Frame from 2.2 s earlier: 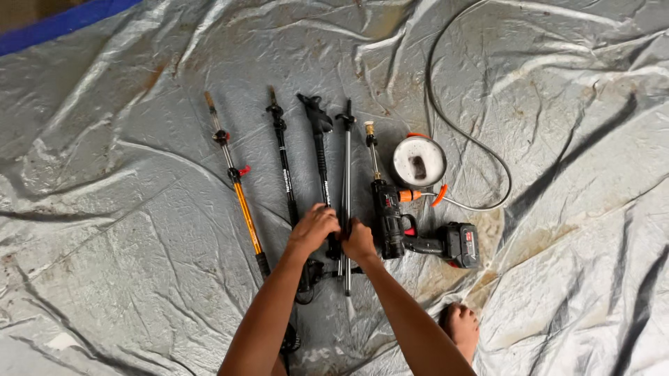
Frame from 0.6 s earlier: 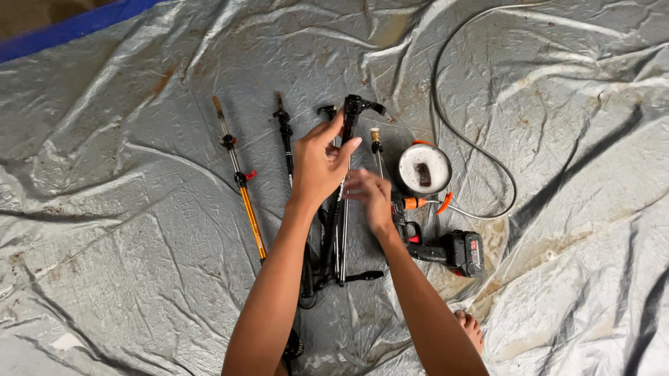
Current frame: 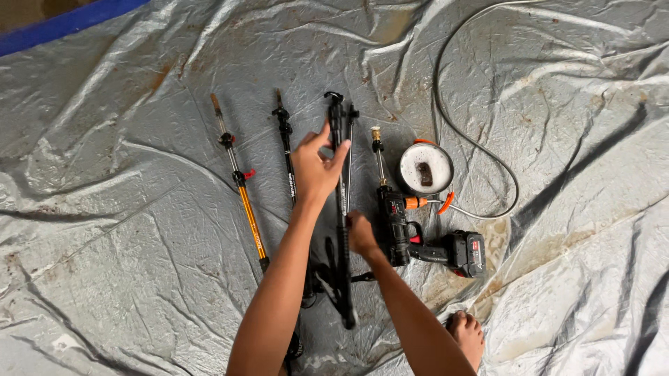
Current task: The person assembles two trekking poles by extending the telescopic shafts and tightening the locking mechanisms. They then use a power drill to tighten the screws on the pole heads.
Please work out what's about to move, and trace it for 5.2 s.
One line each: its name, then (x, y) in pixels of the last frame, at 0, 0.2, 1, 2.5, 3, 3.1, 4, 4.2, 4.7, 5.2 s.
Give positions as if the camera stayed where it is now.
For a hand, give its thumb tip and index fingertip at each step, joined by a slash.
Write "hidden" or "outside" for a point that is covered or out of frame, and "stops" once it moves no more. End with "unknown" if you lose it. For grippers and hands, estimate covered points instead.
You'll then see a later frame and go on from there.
black trekking pole handle section with wrist strap: (342, 225) (344, 221) (352, 242) (351, 246) (351, 247) (350, 247) (349, 255) (349, 255) (355, 258) (357, 262)
silver middle pole shaft with black clamp: (338, 131) (349, 172) (373, 116) (385, 50) (394, 46) (397, 43) (382, 46) (394, 44) (397, 29) (409, 16)
left hand: (346, 143)/(330, 118) (345, 158)/(327, 136) (352, 167)/(349, 145) (376, 165)/(383, 157) (375, 161)/(378, 155) (373, 159)/(378, 153) (370, 164)/(375, 162) (366, 162)/(372, 161) (375, 163)/(379, 161) (380, 168)/(386, 165)
right hand: (345, 225)/(342, 221) (349, 215)/(345, 214) (369, 179)/(363, 175) (379, 92)/(368, 74) (382, 96)/(375, 78) (384, 96)/(377, 78) (372, 111)/(365, 96) (374, 115)/(369, 102) (378, 112)/(369, 99) (383, 119)/(375, 107)

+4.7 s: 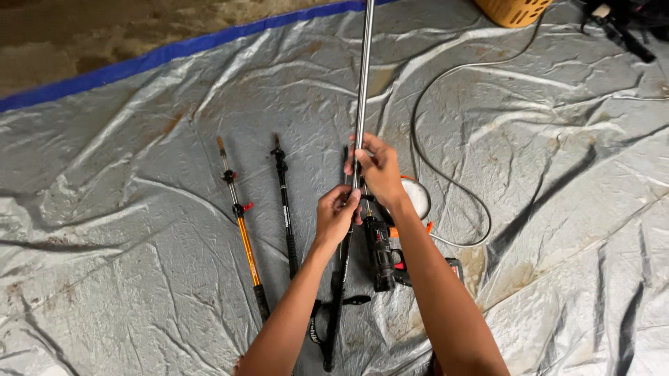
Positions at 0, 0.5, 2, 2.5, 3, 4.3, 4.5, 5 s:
black trekking pole handle section with wrist strap: (341, 277) (343, 280) (339, 286) (340, 282) (340, 275) (338, 266) (337, 264) (339, 256)
silver middle pole shaft with black clamp: (363, 89) (368, 79) (380, 92) (371, 93) (361, 88) (338, 123) (356, 122) (349, 134)
left hand: (357, 192)/(361, 191) (361, 196)/(367, 194) (357, 212)/(352, 190) (358, 209)/(351, 188) (350, 200)/(346, 180) (340, 189)/(336, 170) (349, 192)/(345, 173) (347, 184)/(343, 166)
right hand: (357, 149)/(349, 139) (361, 155)/(354, 145) (362, 160)/(359, 155) (352, 165)/(349, 160) (347, 177)/(338, 170) (326, 171)/(329, 165) (350, 130)/(344, 133) (349, 163)/(340, 160)

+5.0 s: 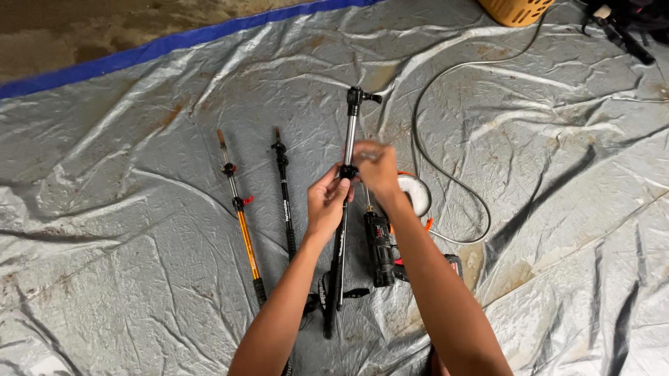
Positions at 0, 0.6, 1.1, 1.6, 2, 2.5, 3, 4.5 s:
silver middle pole shaft with black clamp: (351, 127) (352, 146) (352, 149) (355, 155) (348, 155) (340, 145) (340, 145) (353, 147)
left hand: (348, 178)/(345, 160) (348, 183)/(344, 164) (349, 182)/(346, 165) (353, 184)/(350, 166) (357, 187)/(341, 169) (337, 186)/(290, 157) (345, 180)/(337, 158) (359, 180)/(352, 161)
right hand: (350, 157)/(341, 154) (343, 155)/(347, 151) (344, 160)/(351, 158) (346, 153)/(350, 144) (352, 155)/(378, 136) (330, 181)/(339, 160) (351, 166)/(346, 162) (367, 165)/(362, 174)

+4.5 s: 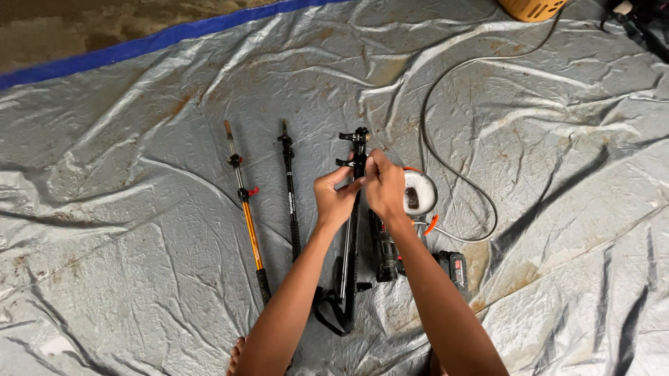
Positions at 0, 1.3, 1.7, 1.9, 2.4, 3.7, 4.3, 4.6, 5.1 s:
black trekking pole handle section with wrist strap: (353, 242) (352, 244) (351, 245) (354, 240) (352, 238) (355, 237) (354, 233) (352, 234) (352, 217)
silver middle pole shaft with black clamp: (361, 141) (357, 143) (353, 142) (361, 139) (359, 137) (357, 131) (348, 132) (346, 133) (354, 117)
left hand: (365, 175)/(359, 155) (365, 177)/(355, 156) (362, 179)/(352, 159) (352, 171)/(352, 159) (321, 155)/(345, 163) (347, 127)/(364, 145) (359, 145)/(354, 138) (325, 122)/(375, 146) (340, 174)/(358, 181)
right hand: (374, 159)/(369, 169) (372, 161)/(363, 172) (370, 158)/(362, 174) (373, 153)/(360, 152) (362, 166)/(356, 151) (359, 168)/(357, 161) (362, 167)/(343, 189) (357, 171)/(339, 191) (361, 160)/(356, 152)

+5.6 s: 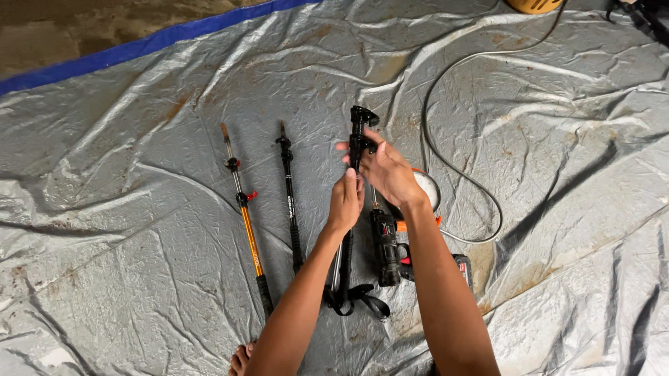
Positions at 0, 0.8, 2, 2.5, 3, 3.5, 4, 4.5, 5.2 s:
silver middle pole shaft with black clamp: (358, 121) (356, 119) (359, 126) (355, 123) (358, 124) (359, 125) (350, 120) (369, 126) (374, 131)
left hand: (351, 169)/(362, 192) (348, 172)/(356, 170) (352, 170)/(364, 173) (350, 169)/(358, 165) (354, 170)/(360, 170) (356, 172)/(361, 171) (358, 172)/(343, 158) (360, 179)/(370, 180) (365, 187)/(369, 177)
right hand: (383, 143)/(362, 130) (365, 139)/(355, 129) (372, 142)/(363, 156) (368, 148)/(365, 143) (369, 144)/(369, 147) (367, 150)/(369, 161) (374, 144)/(367, 128) (375, 144)/(363, 134) (362, 147)/(360, 141)

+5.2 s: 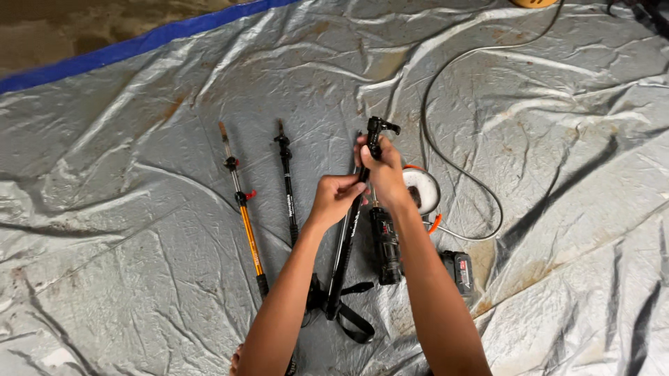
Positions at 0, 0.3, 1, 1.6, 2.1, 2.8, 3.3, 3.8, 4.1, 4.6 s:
black trekking pole handle section with wrist strap: (349, 232) (346, 234) (343, 247) (339, 249) (338, 248) (339, 253) (337, 257) (334, 256) (335, 274) (339, 283)
silver middle pole shaft with black clamp: (373, 129) (363, 131) (360, 142) (358, 144) (353, 143) (348, 150) (342, 155) (339, 155) (344, 172) (351, 191)
thin silver lower pole shaft with black tip: (341, 245) (341, 245) (341, 245) (341, 245) (341, 245) (341, 245) (340, 136) (384, 82) (399, 83) (392, 71)
left hand: (365, 186)/(370, 176) (358, 177)/(367, 173) (367, 178)/(360, 156) (364, 179)/(360, 162) (359, 173)/(342, 138) (349, 175)/(336, 147) (346, 179)/(332, 147) (341, 171)/(329, 146) (349, 182)/(346, 158) (352, 187)/(360, 182)
right hand: (361, 146)/(360, 140) (370, 134)/(369, 118) (360, 143)/(358, 130) (354, 150)/(359, 131) (359, 148)/(357, 126) (333, 254)/(340, 244) (345, 213)/(344, 211) (365, 163)/(366, 147) (375, 137)/(372, 121) (381, 117)/(382, 102)

